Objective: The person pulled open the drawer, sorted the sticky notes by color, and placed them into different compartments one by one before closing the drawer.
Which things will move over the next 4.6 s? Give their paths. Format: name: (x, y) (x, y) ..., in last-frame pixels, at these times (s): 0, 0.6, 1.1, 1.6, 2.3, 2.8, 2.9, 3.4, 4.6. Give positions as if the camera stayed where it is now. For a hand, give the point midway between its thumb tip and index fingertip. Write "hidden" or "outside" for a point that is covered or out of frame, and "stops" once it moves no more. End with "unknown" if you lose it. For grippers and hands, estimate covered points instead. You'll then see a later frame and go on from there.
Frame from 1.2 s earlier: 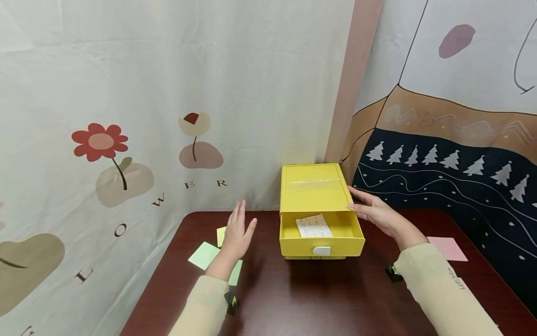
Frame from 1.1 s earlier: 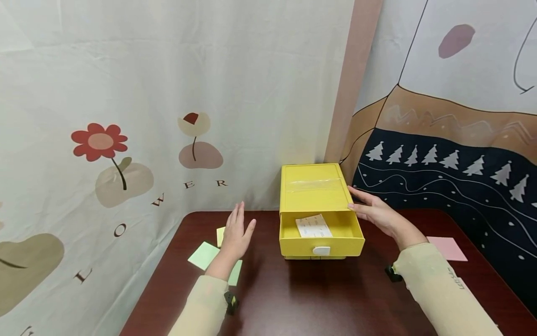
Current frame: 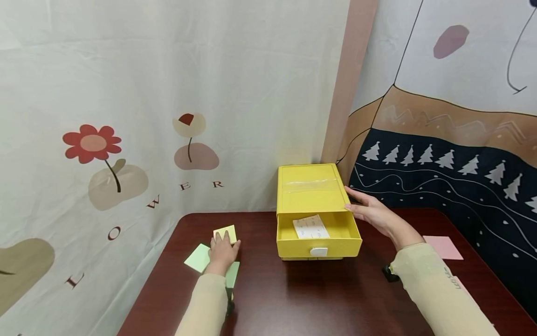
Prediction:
left hand: (224, 236) (230, 242) (223, 240) (222, 243) (229, 241) (231, 243) (230, 241) (232, 244) (224, 237)

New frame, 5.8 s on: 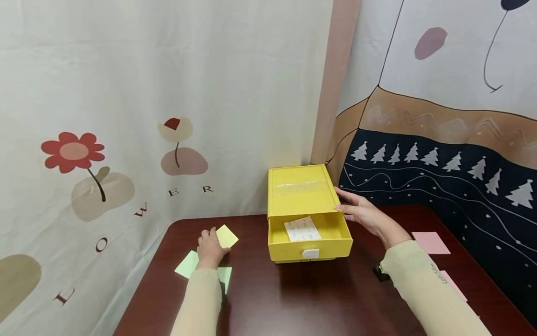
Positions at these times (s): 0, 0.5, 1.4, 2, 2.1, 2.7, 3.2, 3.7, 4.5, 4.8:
yellow sticky note pad: (227, 237) (231, 239) (234, 240) (240, 231) (240, 230) (245, 223) (250, 219) (257, 220) (280, 227) (288, 230)
left hand: (213, 239) (217, 235) (221, 241) (227, 236) (228, 235) (231, 230) (235, 229) (244, 230) (267, 235) (274, 237)

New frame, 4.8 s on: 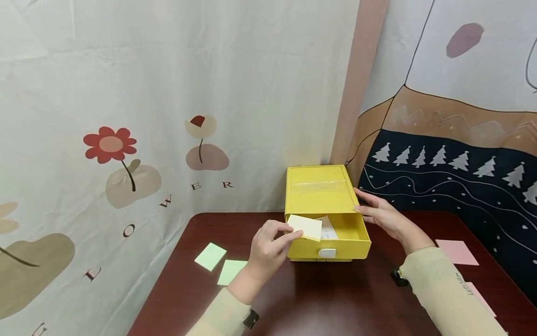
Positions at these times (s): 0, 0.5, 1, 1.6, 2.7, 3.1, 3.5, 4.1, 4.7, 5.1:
yellow sticky note pad: (305, 228) (314, 228) (321, 228) (327, 227) (334, 229) (332, 230) (329, 227) stops
left hand: (290, 233) (299, 229) (307, 225) (316, 222) (321, 227) (320, 226) (308, 238) (297, 244) stops

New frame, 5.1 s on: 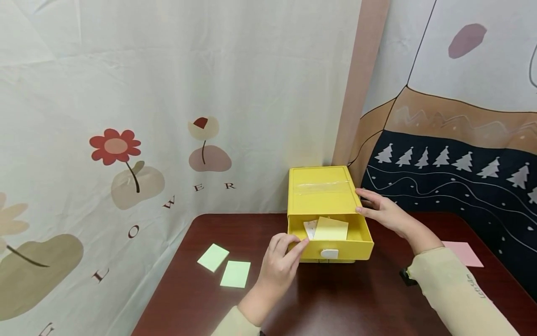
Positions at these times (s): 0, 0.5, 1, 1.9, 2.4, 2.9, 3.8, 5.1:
yellow drawer with white handle: (330, 242) (329, 237) (327, 233) (326, 228) (326, 225) stops
left hand: (298, 245) (298, 237) (296, 231) (296, 224) (297, 220) (296, 220) (295, 219) (316, 253)

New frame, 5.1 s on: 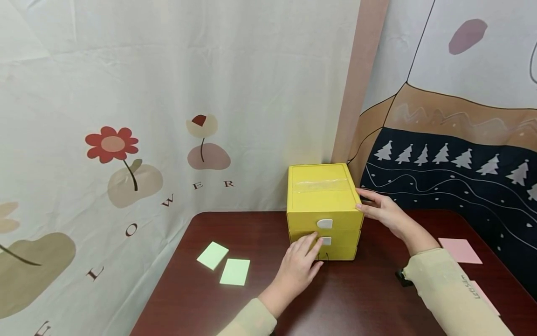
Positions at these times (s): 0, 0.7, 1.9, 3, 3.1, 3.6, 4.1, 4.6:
left hand: (315, 251) (321, 242) (322, 244) (323, 254) (323, 254) (323, 260) (323, 264) (324, 265)

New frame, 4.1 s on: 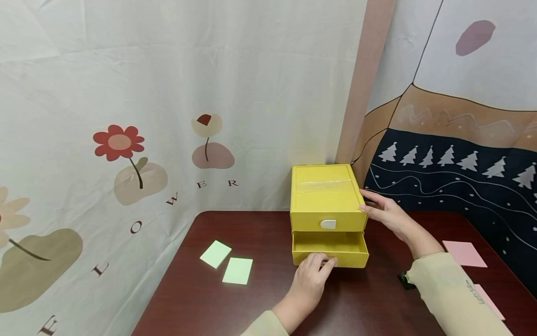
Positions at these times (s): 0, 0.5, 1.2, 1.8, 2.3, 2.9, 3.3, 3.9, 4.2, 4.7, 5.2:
left hand: (327, 264) (327, 265) (327, 269) (327, 270) (325, 268) (309, 267) (273, 255) (242, 248) (234, 255) (227, 267) (231, 273)

